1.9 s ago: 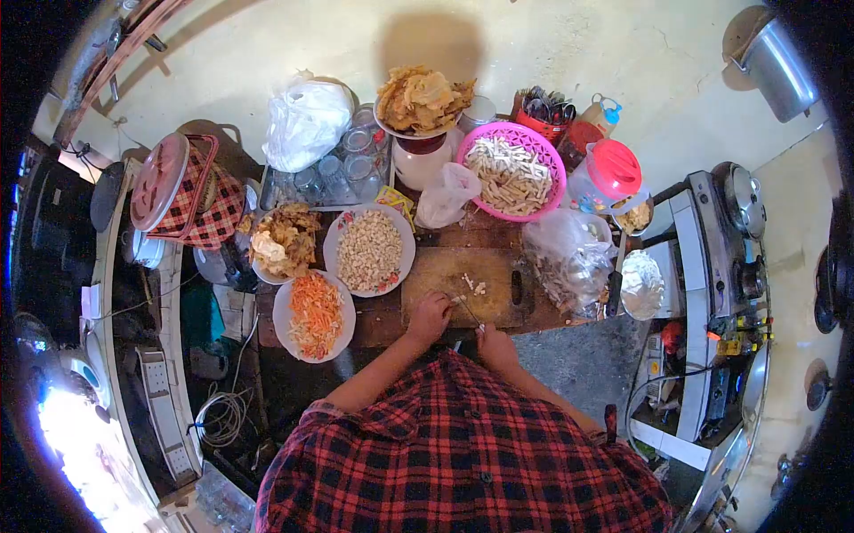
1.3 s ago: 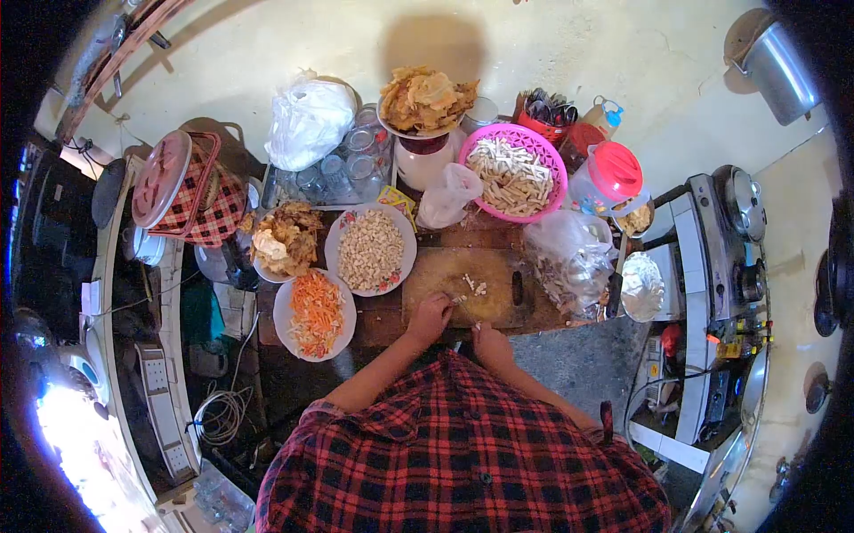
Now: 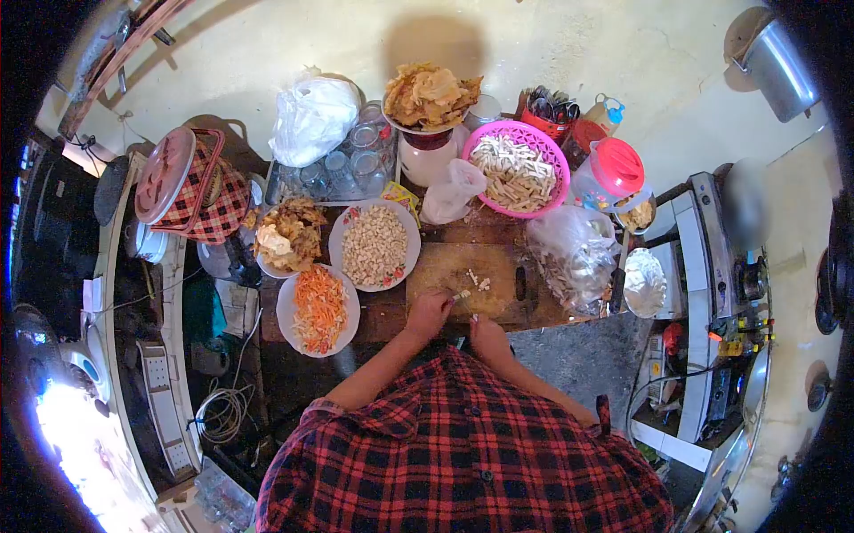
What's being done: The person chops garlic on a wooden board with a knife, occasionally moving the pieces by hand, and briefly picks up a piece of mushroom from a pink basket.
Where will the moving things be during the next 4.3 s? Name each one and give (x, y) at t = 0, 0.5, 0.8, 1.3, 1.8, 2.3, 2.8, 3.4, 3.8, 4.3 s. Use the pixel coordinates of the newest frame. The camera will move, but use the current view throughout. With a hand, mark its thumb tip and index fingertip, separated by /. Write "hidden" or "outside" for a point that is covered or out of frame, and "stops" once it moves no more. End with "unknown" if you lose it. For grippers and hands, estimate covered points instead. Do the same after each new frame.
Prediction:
small kitchen knife: (464, 306) (465, 307) (462, 309) (460, 310) (459, 309) (458, 308) (456, 309) (496, 294) (517, 301) (537, 291)
left hand: (450, 303)/(448, 299) (451, 304)/(448, 301) (451, 305)/(445, 302) (449, 304)/(446, 301) (447, 305)/(445, 300) (446, 304)/(444, 299) (448, 306)/(446, 302) (465, 292)/(462, 287) (508, 228)/(507, 216) (498, 183)/(500, 175)
right hand: (470, 321)/(481, 325) (470, 323)/(480, 325) (467, 323)/(478, 326) (464, 324)/(476, 324) (465, 324)/(476, 328) (462, 323)/(473, 324) (462, 323)/(472, 325) (499, 313)/(506, 318) (520, 317)/(528, 306) (536, 310)/(546, 290)

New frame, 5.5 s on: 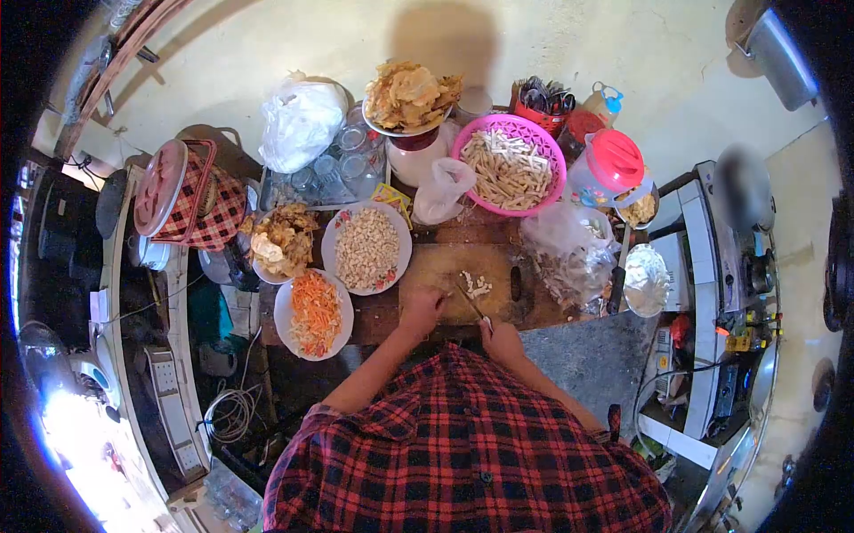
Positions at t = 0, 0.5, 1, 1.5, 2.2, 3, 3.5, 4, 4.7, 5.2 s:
small kitchen knife: (474, 306) (465, 311) (463, 310) (461, 313) (459, 314) (456, 315) (459, 310) (497, 291) (535, 279) (526, 287)
left hand: (445, 301)/(443, 296) (445, 302)/(442, 299) (442, 304)/(444, 300) (441, 305)/(440, 299) (439, 305)/(436, 300) (437, 309)/(438, 304) (440, 305)/(439, 300) (471, 285)/(468, 278) (506, 191)/(501, 181) (508, 179)/(506, 171)
right hand: (481, 321)/(491, 326) (473, 326)/(483, 329) (470, 326)/(481, 330) (466, 327)/(478, 330) (466, 329)/(477, 331) (464, 331)/(476, 333) (467, 326)/(478, 328) (506, 315)/(508, 323) (543, 298)/(543, 308) (534, 304)/(536, 315)

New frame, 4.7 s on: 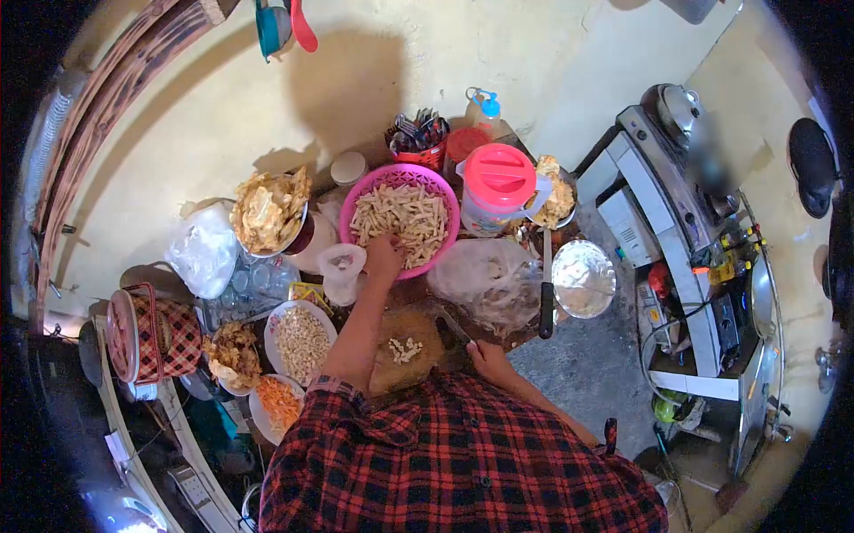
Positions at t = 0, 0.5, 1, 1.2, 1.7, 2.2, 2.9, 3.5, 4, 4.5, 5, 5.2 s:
small kitchen knife: (456, 328) (450, 338) (440, 351) (417, 362) (404, 372) (401, 379) (403, 374) (400, 377) (398, 375) (396, 377) stops
pale mushroom strip: (398, 241) (386, 242) (361, 280) (340, 321) (367, 363) (378, 370) (378, 369) (377, 368) (375, 371) stops
left hand: (404, 249)/(396, 240) (394, 242)/(391, 235) (376, 281)/(356, 257) (358, 347)/(340, 315) (373, 380)/(364, 369) (374, 386)/(375, 374) (376, 382)/(376, 372) (378, 382)/(378, 374) stops
right hand: (469, 344)/(475, 351) (462, 353)/(471, 359) (452, 366)/(460, 372) (434, 377)/(445, 380) (419, 386)/(431, 386) (413, 393)/(425, 389) (413, 391)/(424, 384) (410, 392)/(422, 389) (408, 389)/(420, 384) (405, 390)/(417, 384) stops

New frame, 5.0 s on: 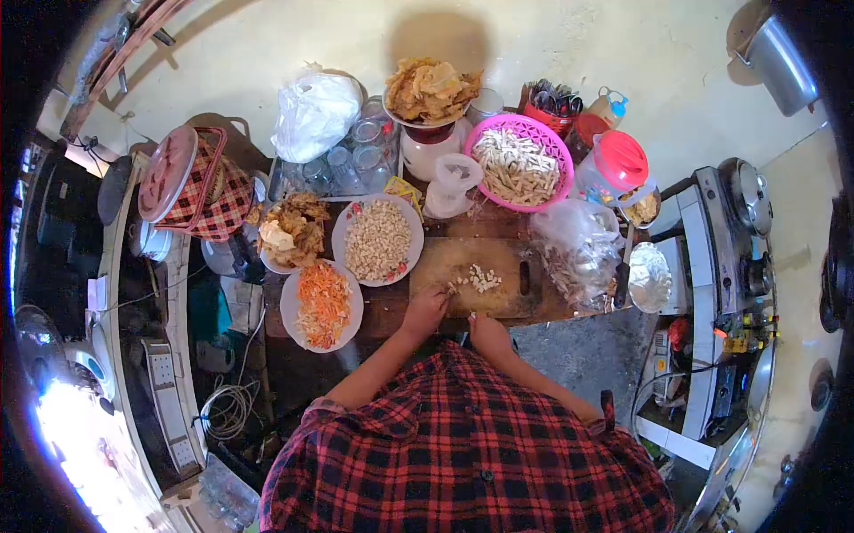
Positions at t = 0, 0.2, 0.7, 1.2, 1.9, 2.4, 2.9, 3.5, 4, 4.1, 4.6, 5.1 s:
small kitchen knife: (463, 302) (461, 300) (460, 300) (460, 301) (459, 304) (455, 302) (498, 301) (527, 298) (546, 281) (542, 280) (478, 303) (480, 298)
pale mushroom strip: hidden hidden hidden hidden hidden hidden hidden hidden hidden (542, 156) (456, 253) (460, 284)
left hand: (447, 301)/(449, 295) (447, 301)/(447, 295) (447, 302)/(446, 297) (448, 301)/(446, 298) (446, 302)/(443, 298) (446, 300)/(442, 296) (467, 290)/(463, 284) (531, 189)/(528, 167) (541, 167)/(543, 161) (544, 166)/(547, 159) (454, 261)/(452, 251) (459, 293)/(458, 287)
right hand: (470, 318)/(480, 320) (469, 316)/(479, 318) (467, 315)/(477, 318) (467, 317)/(477, 318) (465, 319)/(476, 320) (464, 317)/(474, 317) (505, 319)/(509, 325) (536, 310)/(538, 312) (557, 296)/(557, 296) (553, 293)/(554, 296) (499, 313)/(503, 318) (494, 312)/(501, 318)

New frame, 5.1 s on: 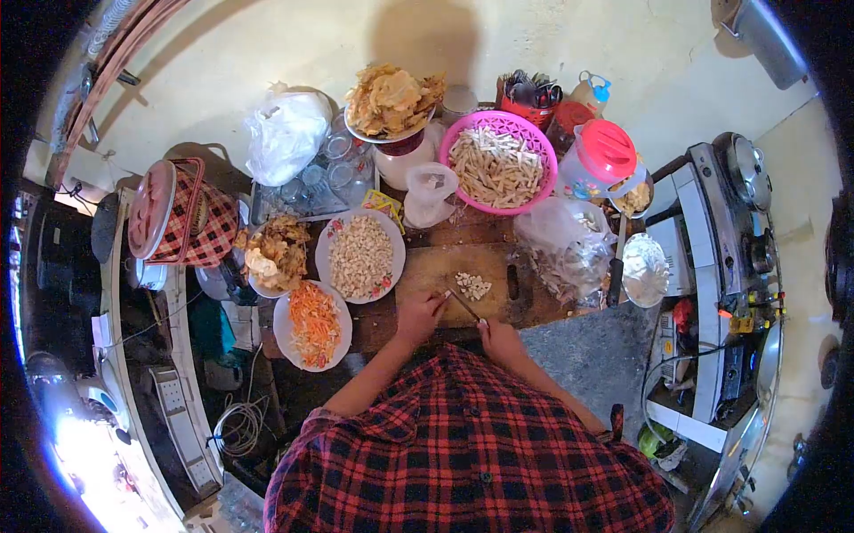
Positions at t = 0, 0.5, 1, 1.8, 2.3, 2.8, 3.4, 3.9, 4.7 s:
small kitchen knife: (467, 308) (466, 307) (462, 308) (461, 313) (455, 313) (453, 315) (491, 313) (535, 300) (508, 312)
left hand: (444, 305)/(443, 299) (441, 304)/(441, 298) (436, 309)/(439, 300) (436, 311)/(435, 305) (435, 315)/(434, 306) (435, 319)/(436, 309) (480, 319)/(482, 289) (496, 196)/(497, 175) (496, 205)/(496, 196)
right hand: (482, 322)/(490, 325) (475, 324)/(485, 324) (469, 325)/(480, 323) (470, 330)/(481, 329) (466, 332)/(477, 329) (463, 331)/(474, 331) (499, 326)/(514, 325) (547, 316)/(553, 317) (523, 318)/(528, 319)

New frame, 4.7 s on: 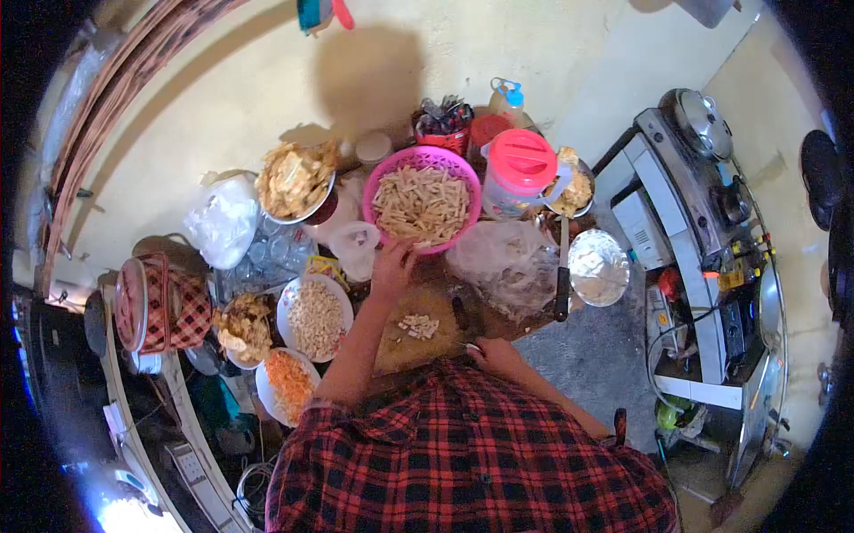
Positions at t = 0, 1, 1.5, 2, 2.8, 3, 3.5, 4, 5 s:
small kitchen knife: (456, 346) (420, 355) (423, 355) (419, 352) (415, 357) (412, 352) (412, 354) (406, 352) (428, 336)
pale mushroom strip: (418, 245) (397, 345) (400, 345) (398, 346) (396, 348) (394, 347) (394, 348) (393, 350) hidden
left hand: (415, 251)/(413, 242) (399, 354)/(398, 347) (397, 355)/(397, 348) (396, 354)/(396, 350) (394, 355)/(391, 350) (395, 356)/(390, 351) (393, 354)/(389, 351) (393, 356)/(389, 354) (410, 338)/(406, 335)
right hand: (470, 350)/(479, 348) (435, 373)/(444, 369) (432, 373)/(443, 370) (429, 369)/(439, 365) (426, 372)/(436, 369) (423, 369)/(433, 363) (421, 369)/(433, 361) (417, 369)/(428, 365) (445, 356)/(451, 356)

